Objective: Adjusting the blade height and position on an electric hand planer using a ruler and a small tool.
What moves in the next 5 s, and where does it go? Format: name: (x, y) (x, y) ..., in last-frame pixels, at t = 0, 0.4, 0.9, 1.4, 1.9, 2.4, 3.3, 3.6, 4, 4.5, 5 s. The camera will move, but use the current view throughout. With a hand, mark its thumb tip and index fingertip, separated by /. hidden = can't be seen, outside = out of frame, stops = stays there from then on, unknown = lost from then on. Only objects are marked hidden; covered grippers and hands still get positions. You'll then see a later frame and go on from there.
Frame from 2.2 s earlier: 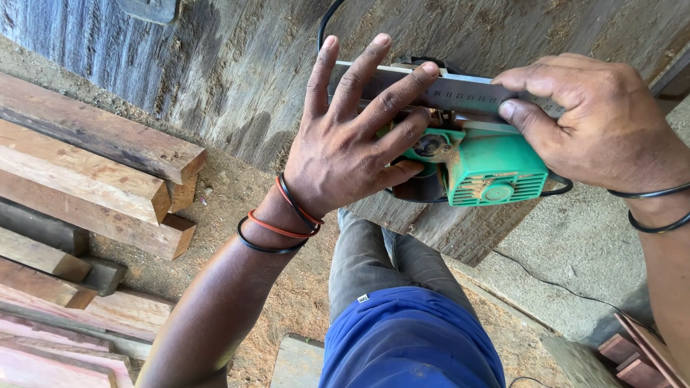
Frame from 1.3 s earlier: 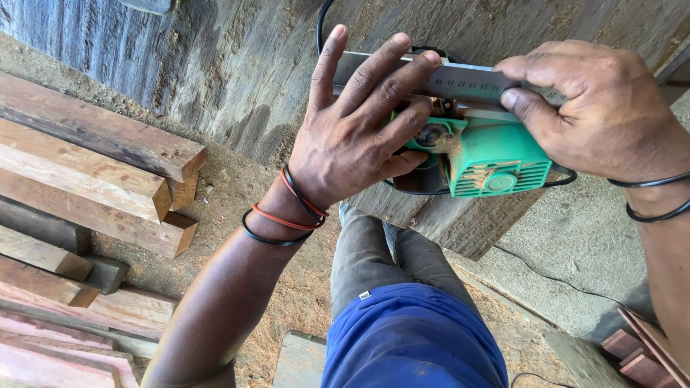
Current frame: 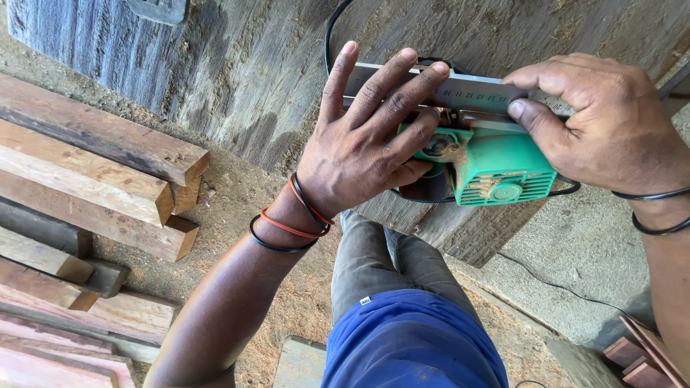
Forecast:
steel ruler: (448, 92) (447, 91) (448, 93) (448, 93) (447, 92) (448, 91) (445, 56) (442, 61) (443, 61) (439, 63) (437, 63)
right hand: (515, 110)/(512, 86) (514, 109)/(510, 87) (514, 110)/(510, 88) (513, 110)/(509, 88) (513, 111)/(505, 88) (515, 111)/(512, 87) (514, 74)/(506, 52) (508, 79)/(501, 55) (507, 80)/(502, 55) stops

